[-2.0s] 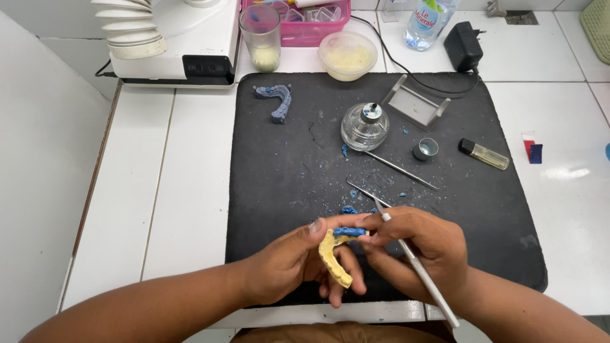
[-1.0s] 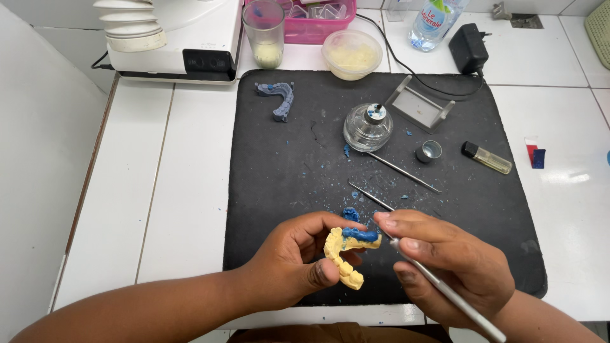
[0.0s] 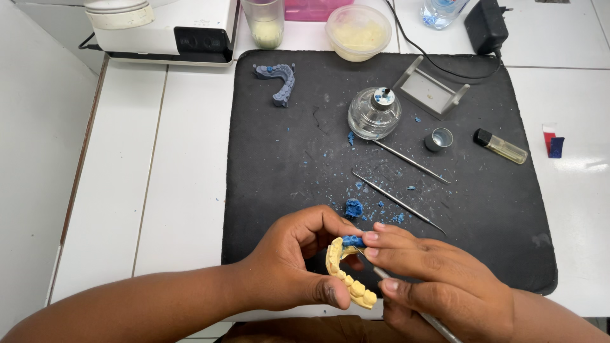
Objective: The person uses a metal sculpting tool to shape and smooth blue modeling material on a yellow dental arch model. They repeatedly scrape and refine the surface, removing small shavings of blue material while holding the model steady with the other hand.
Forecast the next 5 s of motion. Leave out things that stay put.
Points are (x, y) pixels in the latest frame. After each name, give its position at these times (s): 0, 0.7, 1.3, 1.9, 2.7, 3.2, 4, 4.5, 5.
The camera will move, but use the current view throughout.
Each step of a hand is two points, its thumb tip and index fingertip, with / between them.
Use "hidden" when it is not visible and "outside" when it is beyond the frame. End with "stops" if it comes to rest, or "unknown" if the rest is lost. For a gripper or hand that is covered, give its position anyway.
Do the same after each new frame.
yellow dental arch model with blue wax: (341, 266) (341, 268) (342, 267) (342, 269) (342, 270) (343, 269) (341, 275) stops
metal sculpting knife: (410, 300) (400, 297) (397, 292) (398, 294) (396, 293) (396, 293) (399, 297) (401, 300) (396, 297)
left hand: (338, 299)/(356, 243) (342, 300)/(356, 244) (342, 298)/(361, 241) (338, 305)/(358, 244) (344, 307)/(359, 244) (343, 304)/(363, 242) (334, 304)/(361, 244) (334, 314)/(359, 249) (338, 309)/(361, 246)
right hand: (383, 299)/(385, 281) (377, 294)/(383, 278) (377, 287)/(386, 275) (379, 296)/(391, 279) (375, 294)/(387, 278) (371, 290)/(387, 281) (383, 296)/(393, 284) (391, 307)/(395, 290) (377, 294)/(392, 286)

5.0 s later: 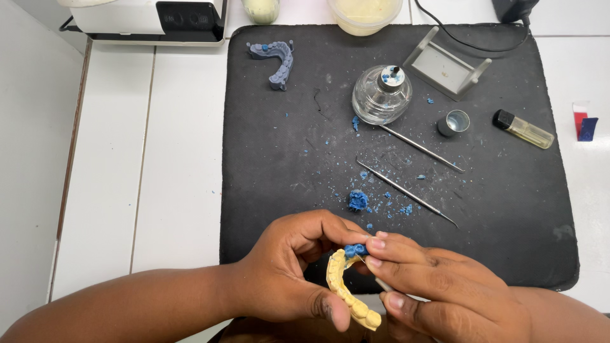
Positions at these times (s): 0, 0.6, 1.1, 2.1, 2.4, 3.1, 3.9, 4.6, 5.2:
yellow dental arch model with blue wax: (341, 280) (340, 279) (345, 256) (349, 267) (350, 271) (348, 272) (346, 273) (345, 274) (342, 283)
metal sculpting knife: (401, 304) (431, 310) (429, 297) (406, 293) (401, 293) (397, 294) (394, 293) (395, 294) (401, 297)
left hand: (337, 319)/(363, 245) (326, 310)/(364, 248) (336, 282)/(365, 222) (351, 315)/(369, 210) (349, 322)/(364, 220) (348, 322)/(366, 221) (346, 318)/(364, 225) (347, 321)/(366, 223) (352, 340)/(365, 232)
right hand: (381, 299)/(397, 292) (404, 318)/(405, 299) (407, 297)/(406, 275) (391, 304)/(398, 290) (399, 308)/(401, 294) (391, 305)/(399, 293) (380, 301)/(404, 300) (377, 304)/(408, 300) (404, 312)/(407, 304)

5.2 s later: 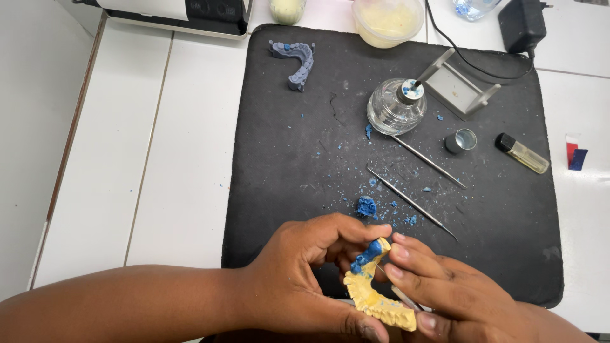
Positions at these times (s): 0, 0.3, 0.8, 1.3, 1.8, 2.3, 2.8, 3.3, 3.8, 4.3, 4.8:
yellow dental arch model with blue wax: (365, 287) (365, 289) (364, 285) (344, 279) (344, 287) (359, 242) (352, 242) (356, 256) stops
metal sculpting knife: (411, 304) (406, 305) (404, 301) (452, 317) (432, 312) (447, 301) (454, 300) (434, 310) (426, 312) (422, 312) (420, 312)
left hand: outside/(386, 238) outside/(388, 241) (378, 337)/(389, 237) (339, 318)/(390, 250) (344, 317)/(375, 291) (344, 217)/(391, 221) (339, 208)/(380, 217) (361, 241)/(390, 228) (359, 239)/(389, 231) stops
right hand: (412, 318)/(419, 311) (411, 327)/(419, 317) (398, 307)/(425, 302) (436, 318)/(456, 308) (394, 314)/(396, 301) (394, 311)/(408, 284) (426, 294)/(427, 270) (395, 291)/(400, 292) (389, 290)/(399, 295) stops

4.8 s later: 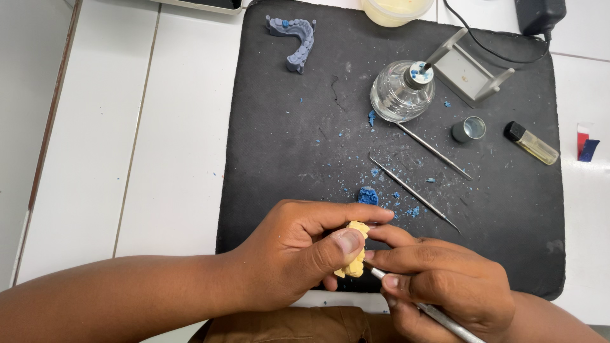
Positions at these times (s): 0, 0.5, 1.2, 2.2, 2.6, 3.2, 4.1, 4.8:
metal sculpting knife: (421, 306) (417, 306) (419, 304) (417, 305) (452, 298) (425, 303) (421, 300) (418, 300)
left hand: (358, 231)/(388, 224) (357, 232)/(389, 223) (352, 240)/(392, 224) (343, 231)/(390, 226) (341, 234)/(386, 218) (359, 246)/(382, 222) (363, 250)/(385, 220) (363, 252)/(386, 222)
right hand: (386, 283)/(400, 289) (389, 285)/(397, 292) (392, 289)/(403, 293) (389, 294)/(395, 289) (423, 289)/(431, 280) (403, 298)/(414, 293) (397, 277)/(409, 288) (398, 282)/(407, 285)

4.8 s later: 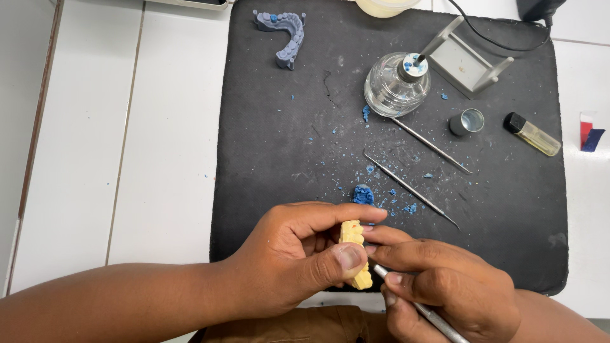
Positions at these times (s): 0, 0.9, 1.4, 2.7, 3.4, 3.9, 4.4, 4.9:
metal sculpting knife: (413, 300) (406, 300) (420, 306) (410, 305) (409, 302) (419, 305) (467, 277) (470, 295)
left hand: (356, 253)/(380, 221) (357, 249)/(385, 225) (348, 237)/(388, 229) (341, 234)/(383, 226) (342, 245)/(383, 224) (339, 242)/(381, 219) (337, 239)/(372, 206) (343, 265)/(370, 181)
right hand: (393, 282)/(401, 285) (381, 286)/(404, 293) (391, 305)/(397, 294) (383, 306)/(388, 294) (385, 289)/(398, 284) (396, 289)/(402, 294) (421, 261)/(433, 241) (421, 264)/(434, 258)

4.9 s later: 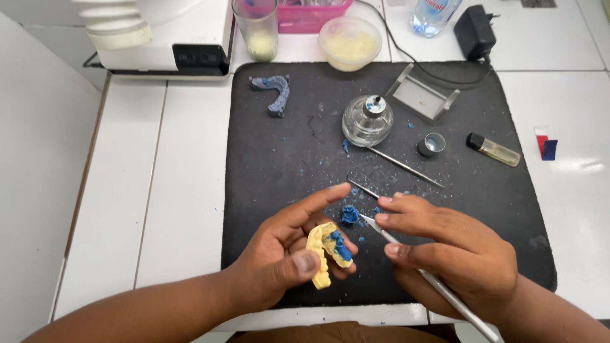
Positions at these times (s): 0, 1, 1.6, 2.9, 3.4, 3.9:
yellow dental arch model with blue wax: (327, 250) (334, 259) (333, 261) (335, 255) (339, 261) (340, 263)
metal sculpting knife: (429, 276) (395, 288) (388, 287) (417, 288) (396, 292) (393, 294)
left hand: (314, 254)/(344, 193) (336, 285)/(352, 228) (334, 286)/(352, 229) (314, 247)/(352, 229) (330, 258)/(358, 232) (334, 262)/(359, 232)
right hand: (390, 256)/(396, 248) (365, 285)/(372, 264) (362, 288)/(374, 270) (388, 281)/(402, 281) (370, 278)/(388, 286) (366, 275)/(384, 285)

